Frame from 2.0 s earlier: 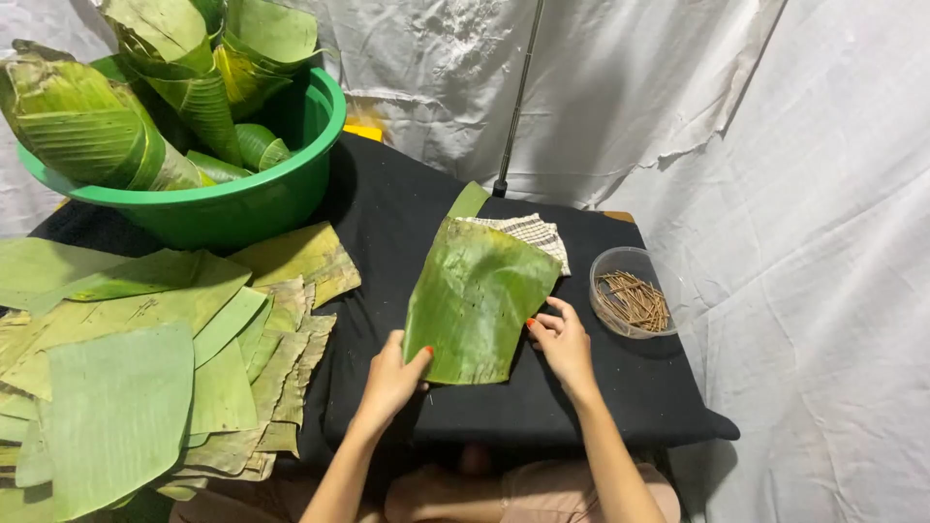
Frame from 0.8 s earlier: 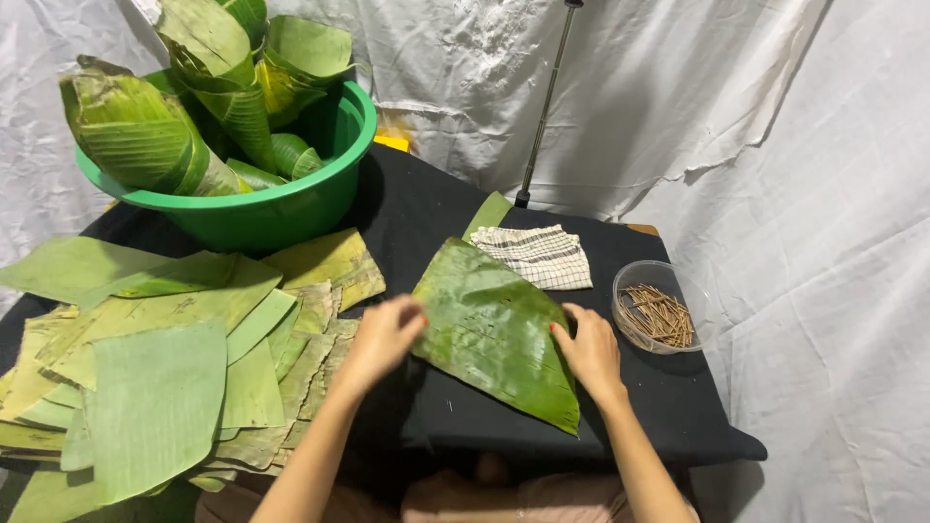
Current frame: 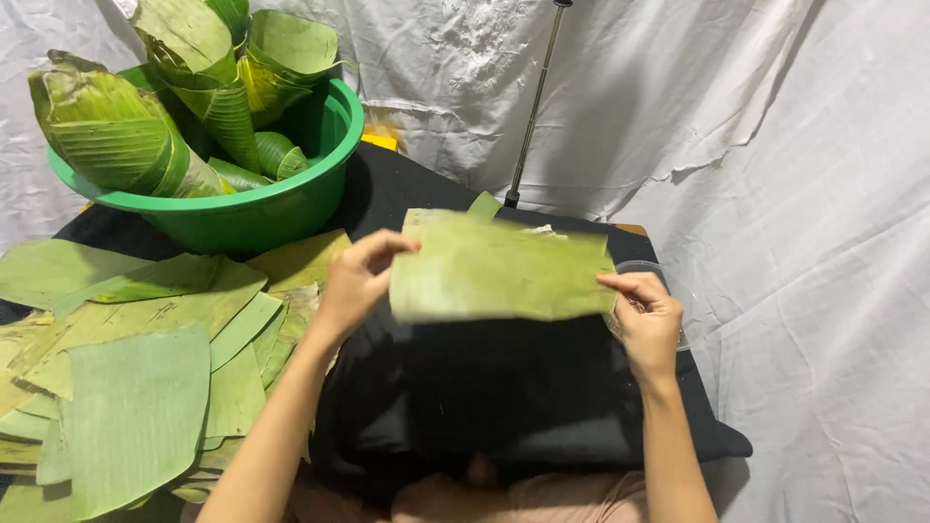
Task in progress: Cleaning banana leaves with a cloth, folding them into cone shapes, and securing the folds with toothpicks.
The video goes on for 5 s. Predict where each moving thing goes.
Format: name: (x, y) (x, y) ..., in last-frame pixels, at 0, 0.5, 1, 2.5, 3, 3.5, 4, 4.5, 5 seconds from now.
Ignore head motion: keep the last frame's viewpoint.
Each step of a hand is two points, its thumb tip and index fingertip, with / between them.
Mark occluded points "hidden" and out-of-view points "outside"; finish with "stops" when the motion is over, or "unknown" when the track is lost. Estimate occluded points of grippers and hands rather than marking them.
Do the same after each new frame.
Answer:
large speckled banana leaf piece: (501, 269) (482, 330) (481, 322) (471, 325) (466, 332) (469, 319) (461, 323) (501, 310) (513, 308)
left hand: (411, 268)/(418, 248) (392, 364)/(421, 350) (429, 299)/(431, 317) (453, 306)/(458, 317) (457, 301)/(453, 315) (462, 334)/(460, 336) (451, 343)/(449, 345) (408, 338)/(433, 308) (461, 342)/(436, 280)
right hand: (603, 295)/(601, 281) (556, 317)/(568, 301) (537, 321)/(526, 300) (470, 360)/(488, 299) (474, 372)/(487, 309) (465, 367)/(490, 309) (454, 364)/(482, 301) (561, 292)/(554, 282) (571, 302)/(570, 289)

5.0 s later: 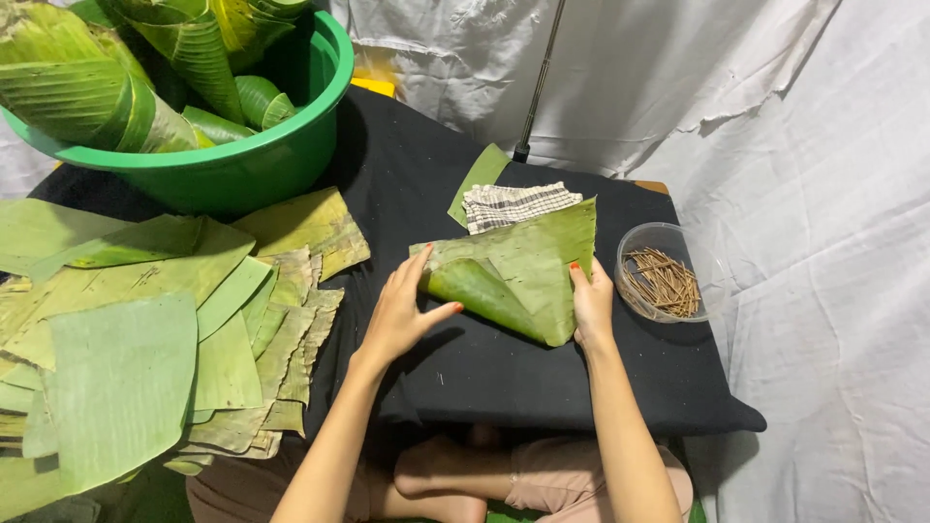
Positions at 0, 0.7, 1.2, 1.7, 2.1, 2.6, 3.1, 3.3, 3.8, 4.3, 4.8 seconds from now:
large speckled banana leaf piece: (516, 273) (473, 282) (475, 291) (484, 276) (478, 267) (469, 267) (450, 265) (438, 262) (462, 248) (454, 252) (448, 250)
left hand: (460, 310)/(432, 244) (438, 238)/(450, 262) (466, 277)/(462, 267) (439, 285)/(438, 288) (470, 302)/(465, 281) (459, 279)/(460, 292) (441, 259)/(446, 261) (463, 276)/(447, 260) (442, 290)/(436, 259) (440, 282)/(434, 273) (441, 280)/(434, 273)
right hand: (578, 266)/(577, 251) (493, 312)/(468, 284) (490, 325)/(494, 266) (493, 319)/(510, 285) (489, 314)/(507, 291) (488, 314)/(507, 295) (510, 298)/(511, 280) (503, 299)/(502, 275) (481, 308)/(493, 279) (472, 311)/(485, 279) (477, 304)/(491, 278)

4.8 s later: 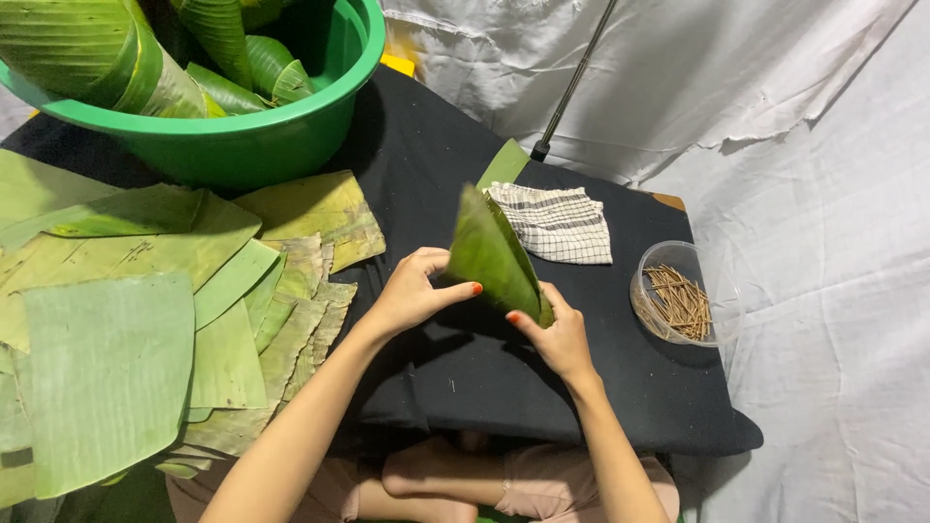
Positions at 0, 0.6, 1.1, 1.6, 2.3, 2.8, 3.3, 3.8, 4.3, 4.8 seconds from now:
large speckled banana leaf piece: (491, 259) (551, 267) (538, 288) (526, 283) (520, 262) stops
small blue-green banana leaf piece: (109, 372) (109, 372) (109, 372) (109, 372) (109, 372) (164, 341) (156, 351) (362, 272) (534, 314) (541, 312)
white checkered cloth: (555, 224) (555, 224) (555, 224) (555, 224) (555, 224) (555, 224) (555, 224) (555, 224) (555, 224) (541, 205)
left hand: (477, 289)/(468, 279) (450, 249)/(444, 235) (429, 299)/(447, 261) (470, 303)/(445, 245) (431, 288)/(403, 225) (71, 321)/(54, 287) (93, 314)/(39, 278) (304, 301)/(245, 209) (482, 312)/(490, 294) (486, 314)/(486, 278)
right hand: (506, 315)/(521, 288) (591, 309)/(615, 280) (581, 340)/(623, 301) (532, 332)/(559, 301) (503, 301)/(510, 271) (207, 354)/(206, 335) (208, 374)/(192, 331) (448, 257)/(436, 231) (572, 290)/(556, 279) (549, 222)/(597, 189)

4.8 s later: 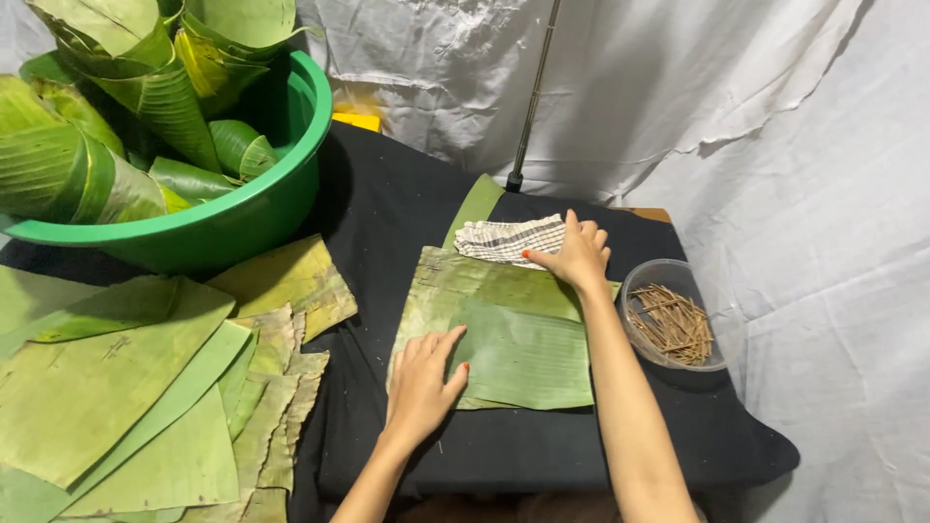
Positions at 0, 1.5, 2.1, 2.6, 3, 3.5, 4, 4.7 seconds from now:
small blue-green banana leaf piece: (523, 356) (496, 354) (515, 358) (522, 366) (513, 365) (500, 354) (503, 360) (544, 359)
white checkered cloth: (513, 240) (564, 336) (542, 217) (536, 256) (536, 256) (536, 256) (534, 251) (485, 317)
left hand: (463, 367)/(459, 329) (463, 362)/(457, 323) (474, 360)/(442, 316) (458, 346)/(453, 343) (453, 346)/(465, 337) (435, 362)/(442, 334) (461, 363)/(436, 320) (440, 362)/(436, 320)
right hand: (525, 255)/(572, 214) (555, 385)/(525, 331) (555, 258)/(534, 229) (535, 353)/(536, 307) (563, 338)/(551, 330) (547, 406)/(532, 387) (512, 299)/(523, 262) (446, 369)/(448, 326)

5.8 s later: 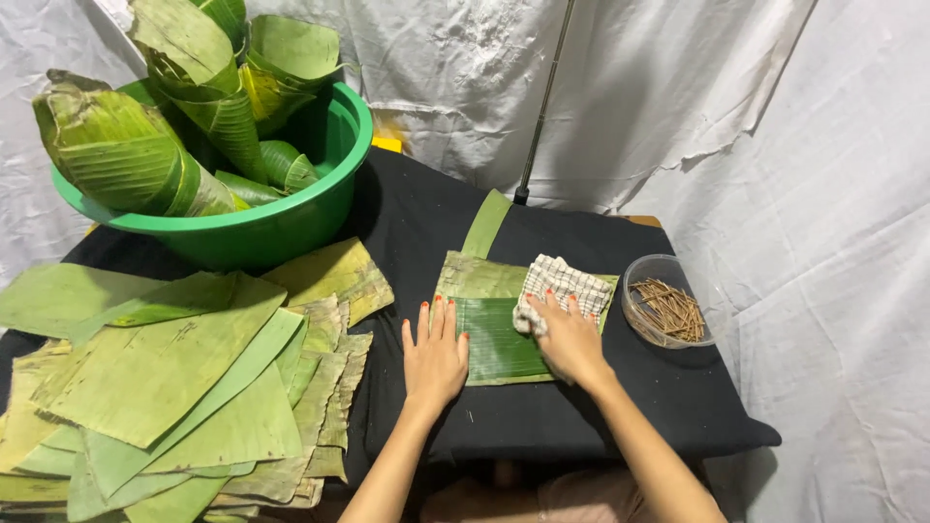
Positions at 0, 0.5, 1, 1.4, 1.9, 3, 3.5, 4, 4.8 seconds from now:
large speckled banana leaf piece: (494, 283) (494, 283) (494, 283) (494, 283) (494, 283) (522, 301) (535, 257) (506, 264) (492, 284)
small blue-green banana leaf piece: (503, 340) (516, 338) (515, 340) (520, 342) (521, 343) (516, 351) (526, 320) (492, 307) (535, 306)
white checkered cloth: (561, 295) (530, 232) (519, 214) stops
left hand: (462, 335)/(451, 304) (493, 346)/(443, 304) (491, 349)/(453, 309) (491, 342)/(464, 308) (461, 372)/(477, 356) (463, 368)/(470, 342) (440, 307)/(487, 290) (430, 316)/(455, 297) (451, 291)/(444, 310)
right hand: (545, 336)/(529, 298) (520, 276)/(521, 247) (550, 340)/(576, 304) (563, 340)/(569, 321) (584, 344)/(571, 349) (556, 328)/(595, 301) (582, 312)/(607, 242) (525, 286)/(587, 241) (542, 283)/(540, 268)

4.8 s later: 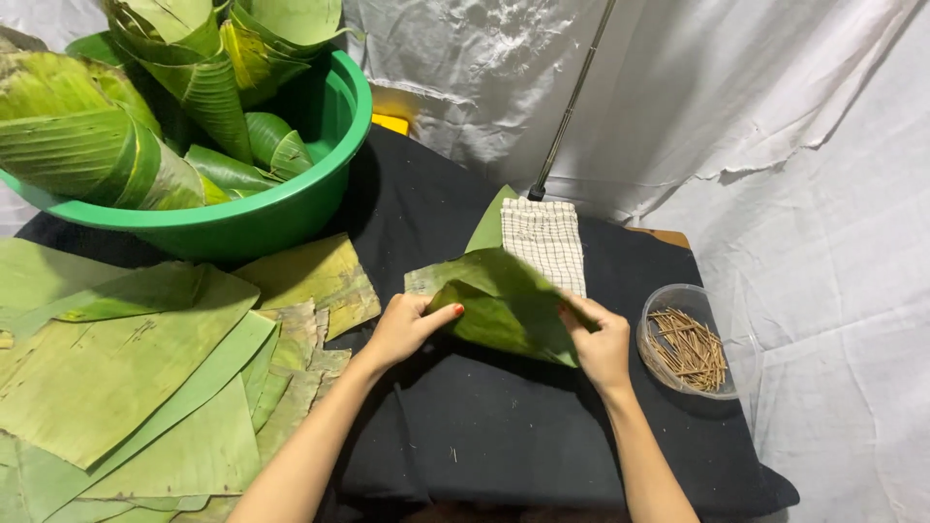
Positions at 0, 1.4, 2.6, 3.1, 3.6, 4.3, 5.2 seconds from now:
large speckled banana leaf piece: (501, 302) (473, 329) (485, 319) (495, 304) (501, 314) (488, 312) (483, 326)
left hand: (454, 311)/(445, 332) (464, 344)/(452, 346) (461, 327)/(466, 333) (449, 310)/(460, 304) (455, 317)/(467, 309) (456, 320)/(457, 310) (492, 354)/(475, 364)
right hand: (560, 310)/(558, 294) (482, 370)/(497, 301) (512, 346)/(511, 291) (581, 337)/(571, 292) (543, 353)/(542, 298) (513, 350)/(529, 300) (514, 342)/(521, 299)

